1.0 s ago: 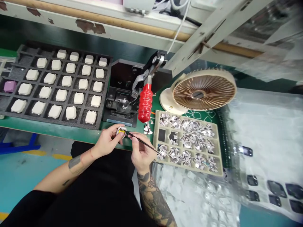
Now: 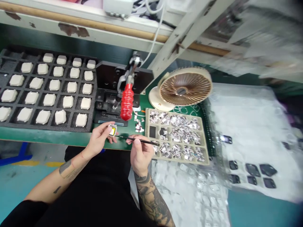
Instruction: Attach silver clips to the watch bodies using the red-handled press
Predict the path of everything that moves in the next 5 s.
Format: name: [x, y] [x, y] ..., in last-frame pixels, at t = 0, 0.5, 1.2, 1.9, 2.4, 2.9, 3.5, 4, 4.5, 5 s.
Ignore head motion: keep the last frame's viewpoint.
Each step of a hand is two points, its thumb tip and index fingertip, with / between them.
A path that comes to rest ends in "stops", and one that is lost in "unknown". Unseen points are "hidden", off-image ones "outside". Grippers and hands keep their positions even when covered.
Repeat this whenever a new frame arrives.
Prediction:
black tweezers: [141, 141] [137, 138] [290, 170] [127, 134] stops
watch body with yellow battery: [112, 131] [112, 133] [114, 133] [114, 132] [114, 132] [117, 139] [112, 138] [111, 133] [114, 132] [118, 135]
left hand: [112, 128]/[115, 124] [114, 133]/[115, 124] [116, 134]/[114, 125] [115, 134]/[114, 129] [115, 135]/[113, 130] [120, 141]/[120, 140] [118, 138]/[115, 140] [117, 137]/[112, 126] [121, 143]/[115, 127] [120, 140]/[116, 127]
right hand: [137, 138]/[135, 137] [129, 137]/[127, 134] [284, 154]/[276, 149] [163, 136]/[157, 131] [169, 133]/[164, 133] [127, 139]/[123, 137] [115, 144]/[114, 134] [129, 168]/[133, 159] [187, 175]/[186, 167] [198, 183]/[205, 179]

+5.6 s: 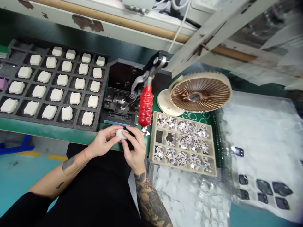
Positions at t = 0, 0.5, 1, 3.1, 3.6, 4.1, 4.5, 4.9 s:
red press handle: [146, 106] [146, 106] [142, 105] hidden hidden [192, 66] hidden hidden
watch body with yellow battery: [121, 134] [121, 137] [119, 136] [102, 111] hidden hidden hidden [42, 85]
white watch back cover: [122, 134] [121, 136] [119, 135] [101, 111] hidden hidden hidden [41, 84]
white-backed watch body: hidden hidden hidden [45, 113] outside outside stops
left hand: [121, 138]/[124, 128] [120, 139]/[123, 136] [122, 141]/[122, 133] [51, 115]/[49, 105] [1, 101]/outside [77, 139]/[81, 133] [124, 114]/[125, 111] [55, 92]/[59, 85]
right hand: [124, 140]/[122, 133] [127, 137]/[125, 137] [166, 111]/[137, 78] unknown

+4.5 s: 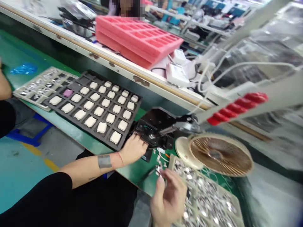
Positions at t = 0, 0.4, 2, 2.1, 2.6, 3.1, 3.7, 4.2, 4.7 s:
black tweezers: [148, 175] [148, 175] [148, 175] [148, 175] [148, 175] [148, 175] [148, 175] [156, 182] [166, 193]
black foam tray of white-backed watches: [96, 108] [96, 108] [104, 84] [111, 81] [153, 99] [154, 101] stops
white-backed watch body: [55, 100] [55, 100] [72, 72] [84, 65] hidden hidden hidden hidden hidden
left hand: [144, 145]/[144, 142] [104, 109]/[107, 105] [93, 87]/[95, 86] [107, 81]/[107, 80] [152, 94]/[149, 93] [166, 102]/[162, 108] [121, 107]/[122, 106] [112, 136]/[111, 132] [112, 134]/[114, 131]

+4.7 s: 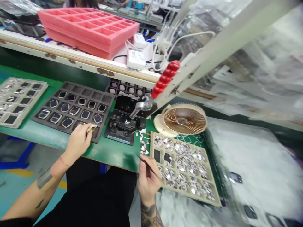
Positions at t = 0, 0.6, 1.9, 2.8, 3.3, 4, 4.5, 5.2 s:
black tweezers: [149, 167] [137, 159] [139, 153] [249, 215] [151, 170] [130, 154] stops
watch body with yellow battery: [91, 129] [120, 145] [118, 143] [120, 145] [120, 144] [120, 145] [122, 146] [121, 147]
left hand: [92, 131]/[94, 128] [121, 147]/[122, 140] [120, 145]/[121, 139] [121, 145]/[120, 139] [121, 146]/[120, 139] [120, 147]/[120, 141] [121, 149]/[121, 144] [122, 151]/[123, 148]
right hand: [140, 163]/[140, 157] [130, 154]/[129, 150] [133, 151]/[133, 147] [236, 202]/[227, 202] [150, 167]/[148, 158] [153, 159]/[151, 154] [177, 170]/[171, 165] [173, 161]/[171, 164]

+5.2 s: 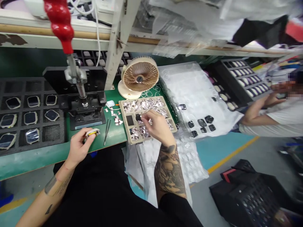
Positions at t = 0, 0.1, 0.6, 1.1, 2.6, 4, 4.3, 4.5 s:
watch body with yellow battery: [93, 132] [96, 135] [92, 139] [92, 135] [92, 141] [90, 139] [95, 138] [79, 135]
white watch back cover: hidden hidden hidden hidden [178, 152] [218, 174] [95, 151] [73, 151]
left hand: [95, 135]/[96, 131] [99, 138]/[99, 136] [94, 138]/[98, 128] [92, 133]/[96, 125] [96, 142]/[90, 134] [96, 142]/[89, 129] [100, 141]/[96, 129] [86, 143]/[81, 128]
right hand: [142, 118]/[141, 121] [135, 123]/[134, 125] [101, 137]/[102, 138] [103, 134]/[104, 136] [175, 153]/[176, 149] [211, 159]/[207, 154] [104, 151]/[99, 151] [85, 155]/[73, 154]

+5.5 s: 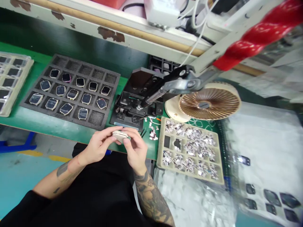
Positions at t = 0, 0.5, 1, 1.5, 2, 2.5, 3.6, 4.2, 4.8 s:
black tweezers: [143, 133] [143, 133] [143, 133] [143, 133] [143, 133] [142, 148] [142, 138] [141, 141] [143, 142]
red press handle: [256, 37] [256, 37] [276, 21] [244, 74] [167, 112] stops
watch body with yellow battery: [121, 136] [112, 133] [130, 116] [130, 117] hidden hidden hidden hidden hidden
white watch back cover: [121, 135] [112, 133] [130, 115] [130, 116] hidden hidden hidden hidden hidden
watch body with yellow battery: [101, 103] [101, 103] [101, 103] [101, 103] [101, 103] [102, 105] [122, 134] [122, 134] [120, 132]
left hand: [116, 137]/[122, 128] [113, 137]/[114, 126] [129, 117]/[129, 116] [128, 140]/[130, 132] [96, 104]/[106, 103] [97, 108]/[106, 104] [125, 136]/[126, 129] [124, 136]/[125, 129] [122, 133]/[122, 125]
right hand: [124, 138]/[122, 132] [166, 127]/[170, 112] unknown

